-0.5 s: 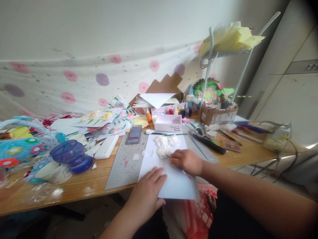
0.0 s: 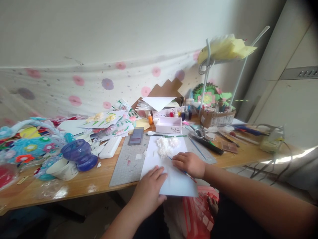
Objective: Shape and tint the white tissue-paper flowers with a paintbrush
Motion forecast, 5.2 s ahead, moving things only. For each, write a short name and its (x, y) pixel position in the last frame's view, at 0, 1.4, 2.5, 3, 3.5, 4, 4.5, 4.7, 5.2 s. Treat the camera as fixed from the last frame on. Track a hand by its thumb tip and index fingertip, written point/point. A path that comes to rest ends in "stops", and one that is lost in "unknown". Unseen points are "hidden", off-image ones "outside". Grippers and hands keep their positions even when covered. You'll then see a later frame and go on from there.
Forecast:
blue-handled paintbrush: (182, 169) (196, 162) (205, 184) (204, 177) (204, 146) (192, 138) stops
white paper sheet with tissue flowers: hidden (168, 163) (172, 166) (176, 169) stops
small white tissue square: hidden hidden hidden hidden (151, 131) (170, 138) (171, 152) (172, 154) (174, 151)
right hand: (175, 165)/(174, 165) (189, 162)/(183, 161) (200, 182)/(205, 189) (203, 189)/(197, 183) (198, 149)/(190, 146) (183, 140)/(184, 143) (183, 142)/(185, 144) (183, 143)/(183, 144) (181, 141)/(181, 143)

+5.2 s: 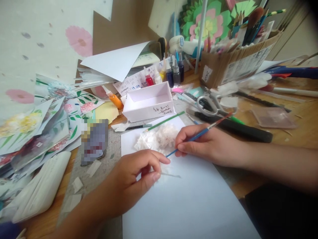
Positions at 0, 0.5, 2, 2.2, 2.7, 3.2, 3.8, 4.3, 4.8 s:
blue-handled paintbrush: (200, 135) (201, 135) (192, 141) (189, 139) (193, 140) (198, 133) (192, 140) (196, 140) (196, 138)
small white tissue square: (166, 170) (158, 146) (164, 162) (164, 162) (158, 164) (161, 164) (160, 166) (159, 166) hidden
left hand: (154, 173)/(154, 179) (150, 147)/(148, 150) (159, 158)/(159, 162) (159, 159)/(160, 162) (149, 166)/(152, 163) (158, 167)/(157, 168) (152, 163)/(154, 166) (148, 169)/(152, 170) (157, 185)/(163, 183)
right hand: (179, 147)/(180, 151) (179, 148)/(179, 151) (169, 160)/(175, 159) (168, 158)/(176, 158) (171, 157)/(178, 159) (175, 144)/(184, 151) (170, 153)/(179, 158) (171, 155)/(175, 159) (172, 150)/(178, 155)

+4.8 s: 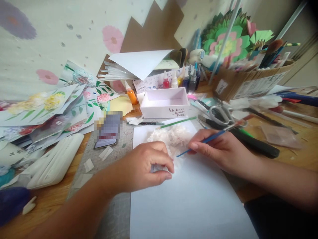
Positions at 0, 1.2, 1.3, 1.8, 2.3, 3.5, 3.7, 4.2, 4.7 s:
blue-handled paintbrush: (213, 137) (212, 136) (213, 136) (211, 139) (210, 139) (211, 135) (215, 137) (208, 135) (206, 135)
left hand: (169, 175)/(174, 175) (166, 165)/(172, 165) (166, 165)/(174, 163) (164, 167)/(171, 168) (165, 166)/(170, 169) (164, 166)/(173, 163) (164, 167)/(173, 161) (155, 149)/(160, 149) (139, 120)/(138, 120)

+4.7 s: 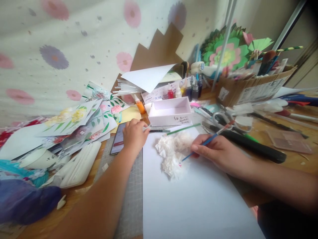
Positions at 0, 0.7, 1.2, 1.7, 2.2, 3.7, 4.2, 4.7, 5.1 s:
blue-handled paintbrush: (208, 141) (212, 138) (214, 148) (202, 151) (212, 145) stops
small white tissue square: (146, 128) (184, 165) (181, 165) (180, 166) (176, 165) (176, 170) (172, 167) stops
left hand: (148, 128)/(147, 128) (178, 161)/(176, 166) (178, 161)/(175, 167) (176, 160)/(175, 164) (164, 144)/(163, 147) (169, 167)/(177, 169) (163, 159)/(167, 164) (163, 163)/(171, 167) (165, 164)/(174, 166)
right hand: (190, 145)/(197, 153) (192, 146)/(196, 151) (192, 155)/(194, 161) (185, 160)/(188, 163) (192, 151)/(195, 158) (192, 157)/(194, 162) (191, 155)/(192, 158) (192, 151)/(194, 154) (191, 155)/(192, 158)

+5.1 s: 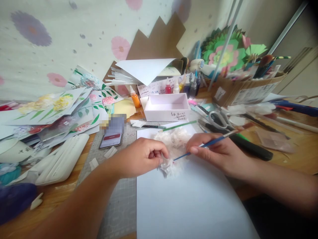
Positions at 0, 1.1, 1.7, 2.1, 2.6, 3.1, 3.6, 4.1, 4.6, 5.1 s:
blue-handled paintbrush: (211, 143) (210, 143) (210, 142) (212, 142) (226, 136) (214, 150) (208, 150) (205, 140) (206, 142) (212, 147)
small white tissue square: (137, 123) (138, 125) (139, 132) (171, 155) (177, 161) (176, 161) (171, 157) (169, 160) hidden hidden
left hand: (160, 160)/(169, 162) (137, 127)/(139, 126) (140, 133)/(141, 137) (167, 151)/(166, 156) (171, 167)/(170, 171) (170, 166)/(170, 171) (159, 150)/(162, 154) (150, 136)/(151, 138) (132, 127)/(135, 127) (137, 130)/(139, 131)
right hand: (190, 151)/(190, 153) (191, 150)/(191, 154) (190, 149)/(190, 154) (191, 149)/(192, 152) (198, 144)/(199, 148) (188, 157)/(189, 161) (185, 155)/(187, 161) (183, 149)/(185, 154) (186, 149)/(186, 154) (191, 154)/(190, 158)

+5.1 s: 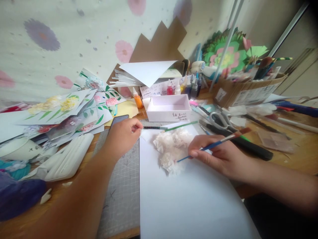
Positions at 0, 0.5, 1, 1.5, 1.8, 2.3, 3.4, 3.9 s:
blue-handled paintbrush: (212, 145) (214, 148) (214, 146) (213, 145) (215, 144) (223, 142) (204, 150) (203, 148)
left hand: (140, 130)/(142, 131) (135, 137)/(139, 134) (142, 134)/(140, 134) (158, 139)/(159, 142) (173, 161)/(172, 168) (166, 156)/(168, 163) (163, 156)/(168, 157) (164, 158)/(169, 159)
right hand: (192, 153)/(191, 157) (191, 155)/(189, 159) (194, 151)/(191, 156) (191, 151)/(191, 154) (193, 151)/(192, 154) (198, 148)/(199, 154) (183, 156)/(185, 162) (182, 154)/(184, 160)

